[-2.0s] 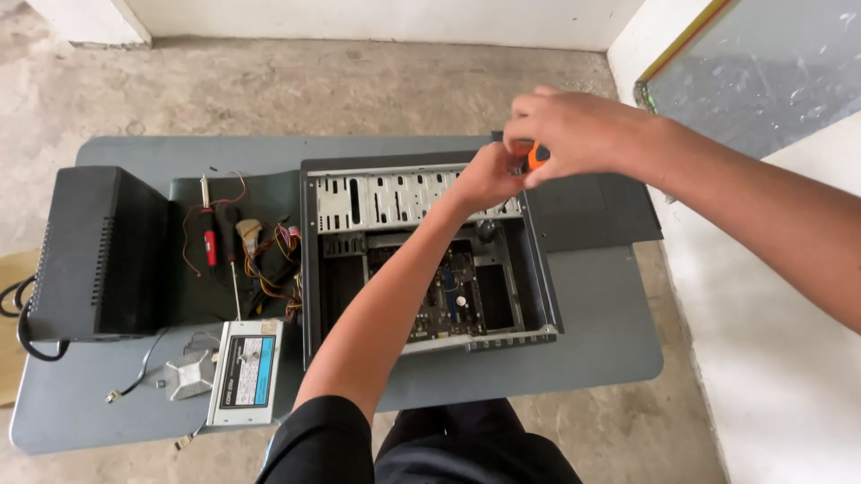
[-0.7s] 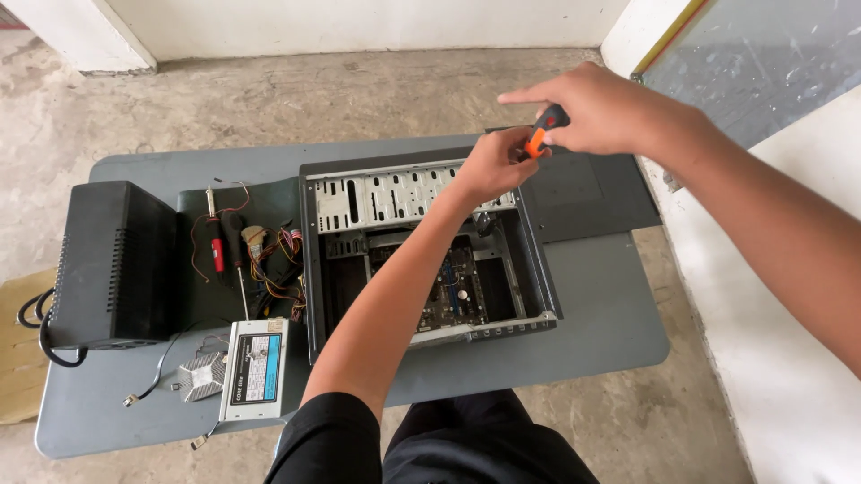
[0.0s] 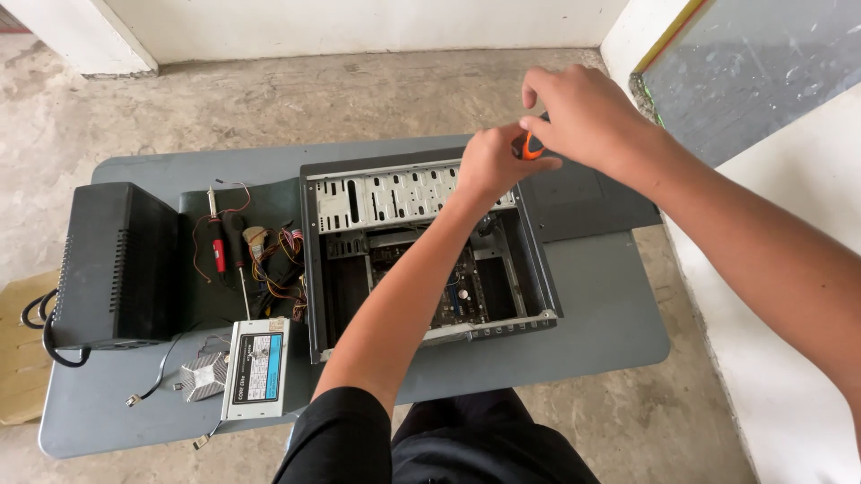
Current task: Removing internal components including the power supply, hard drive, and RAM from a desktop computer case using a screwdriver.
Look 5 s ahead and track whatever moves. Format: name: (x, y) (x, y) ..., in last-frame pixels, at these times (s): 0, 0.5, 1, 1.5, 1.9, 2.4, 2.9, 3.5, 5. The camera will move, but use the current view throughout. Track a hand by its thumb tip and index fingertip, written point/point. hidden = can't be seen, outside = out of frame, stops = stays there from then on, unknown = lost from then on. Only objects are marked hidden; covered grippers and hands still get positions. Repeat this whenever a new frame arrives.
orange and black screwdriver: (530, 148) (517, 147) (422, 151) (355, 206) (329, 262) (317, 258) (321, 261) (295, 256) (135, 467)
hard drive: (486, 225) (486, 225) (486, 225) (486, 225) (486, 225) (480, 223) (485, 243) (418, 280) (112, 449)
left hand: (554, 164)/(523, 157) (540, 166)/(510, 151) (448, 130)/(447, 145) (356, 178)/(379, 195) (341, 240)/(359, 267) (331, 240)/(354, 261) (334, 241)/(354, 263) (306, 235)/(323, 243) (115, 433)/(86, 452)
right hand: (526, 122)/(535, 107) (532, 139)/(513, 130) (523, 185)/(518, 179) (471, 231)/(470, 258) (480, 243)/(482, 240) (473, 224)/(481, 239) (479, 266)/(488, 277) (438, 294)/(468, 313) (493, 428)/(488, 430)

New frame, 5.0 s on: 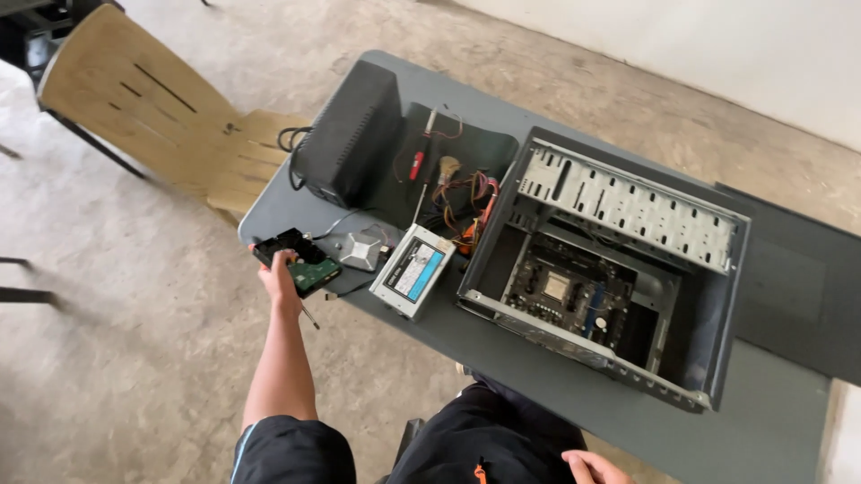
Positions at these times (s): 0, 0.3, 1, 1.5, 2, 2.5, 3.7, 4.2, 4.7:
orange and black screwdriver: (285, 285) (271, 276) (262, 276) (486, 380) (496, 391) (514, 370) (721, 406) (715, 413) (716, 396)
left hand: (289, 253)/(263, 254) (264, 256)/(268, 279) (272, 258)/(270, 269) (510, 385)/(508, 388) (501, 392)/(523, 369) (504, 382)/(511, 366) (321, 265)/(316, 263) (320, 265)/(308, 255) (337, 216)/(326, 208)
right hand: (570, 458)/(560, 456) (570, 458)/(559, 458) (561, 401)/(539, 382) (522, 364)/(521, 327) (529, 364)/(535, 325) (519, 373)/(506, 354) (778, 399)/(734, 383) (776, 406)/(731, 388) (768, 392)/(733, 383)

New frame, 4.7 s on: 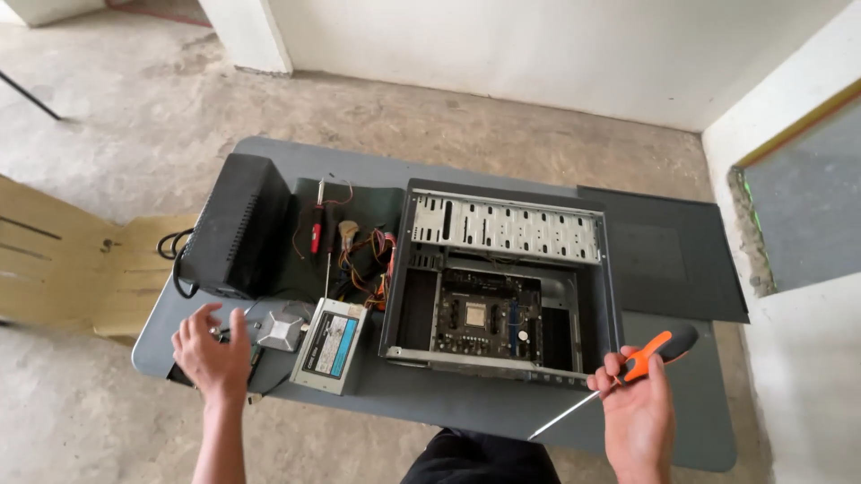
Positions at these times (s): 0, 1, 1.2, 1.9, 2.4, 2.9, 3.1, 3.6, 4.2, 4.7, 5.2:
orange and black screwdriver: (622, 375) (614, 318) (602, 326) (611, 335) (602, 330) (599, 330) (601, 332) (600, 332) (650, 337) (689, 384) (617, 365)
RAM stick: hidden (484, 284) (484, 284) (484, 284) (484, 284) (484, 284) (484, 284) (488, 284) (477, 296) (460, 271) (455, 267)
left hand: (238, 313)/(225, 307) (449, 308)/(440, 299) (448, 309)/(439, 299) (449, 299)/(445, 296) (449, 300)/(451, 300) (456, 291)/(457, 280) (462, 289)/(464, 281) (464, 284)/(469, 280) (454, 298)/(461, 291) (443, 289)/(443, 279) (440, 284)/(440, 274)
right hand: (655, 357)/(630, 359) (607, 315)/(616, 315) (597, 328)/(608, 325) (613, 343)/(618, 340) (591, 343)/(605, 338) (591, 342)/(604, 339) (591, 343)/(604, 340) (590, 342)/(604, 339) (646, 341)/(657, 344) (688, 372)/(697, 369) (622, 373)/(639, 370)

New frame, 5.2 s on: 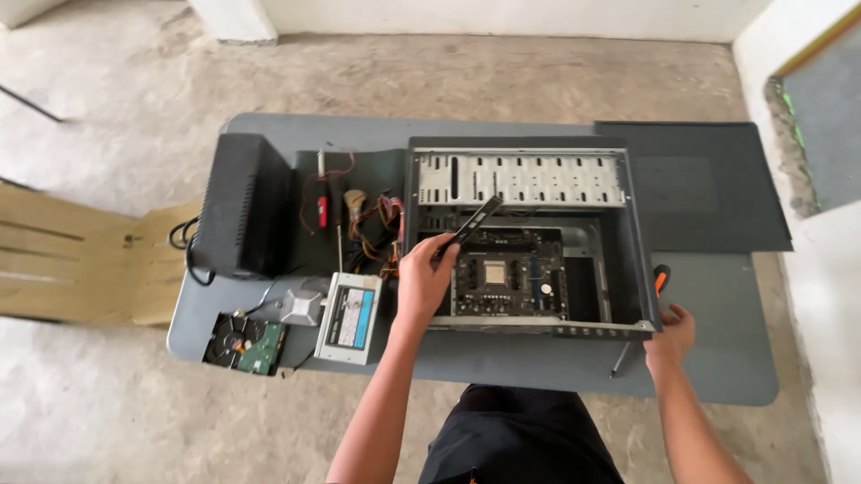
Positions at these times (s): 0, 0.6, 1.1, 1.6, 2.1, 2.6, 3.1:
orange and black screwdriver: (648, 307) (610, 351) stops
RAM stick: (468, 226) (291, 259) (221, 230) (209, 233) (215, 237) stops
left hand: (454, 245)/(454, 234) (301, 293)/(293, 283) (232, 242)/(222, 242) (226, 247)/(209, 251) (329, 218)/(322, 211) (445, 259)/(450, 245) (438, 254)/(451, 244)
right hand: (654, 312)/(671, 308) (675, 333)/(692, 336) (673, 338)/(688, 339) (677, 340)/(688, 342) (718, 319)/(711, 318) (567, 280)/(563, 279) (744, 264)/(720, 268)

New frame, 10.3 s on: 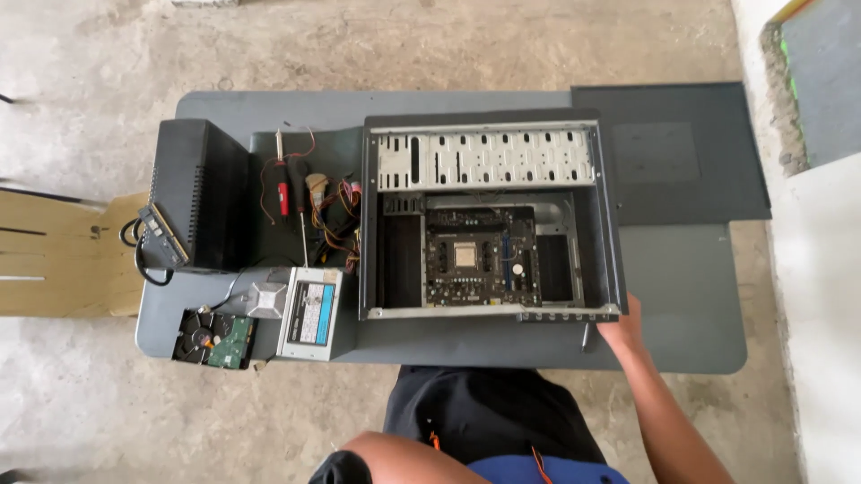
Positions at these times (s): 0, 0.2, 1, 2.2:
orange and black screwdriver: (588, 329) (603, 329) (759, 181) (440, 194)
right hand: (602, 305)/(604, 300) (600, 301)/(606, 297) outside/(812, 120) (436, 193)/(433, 176)

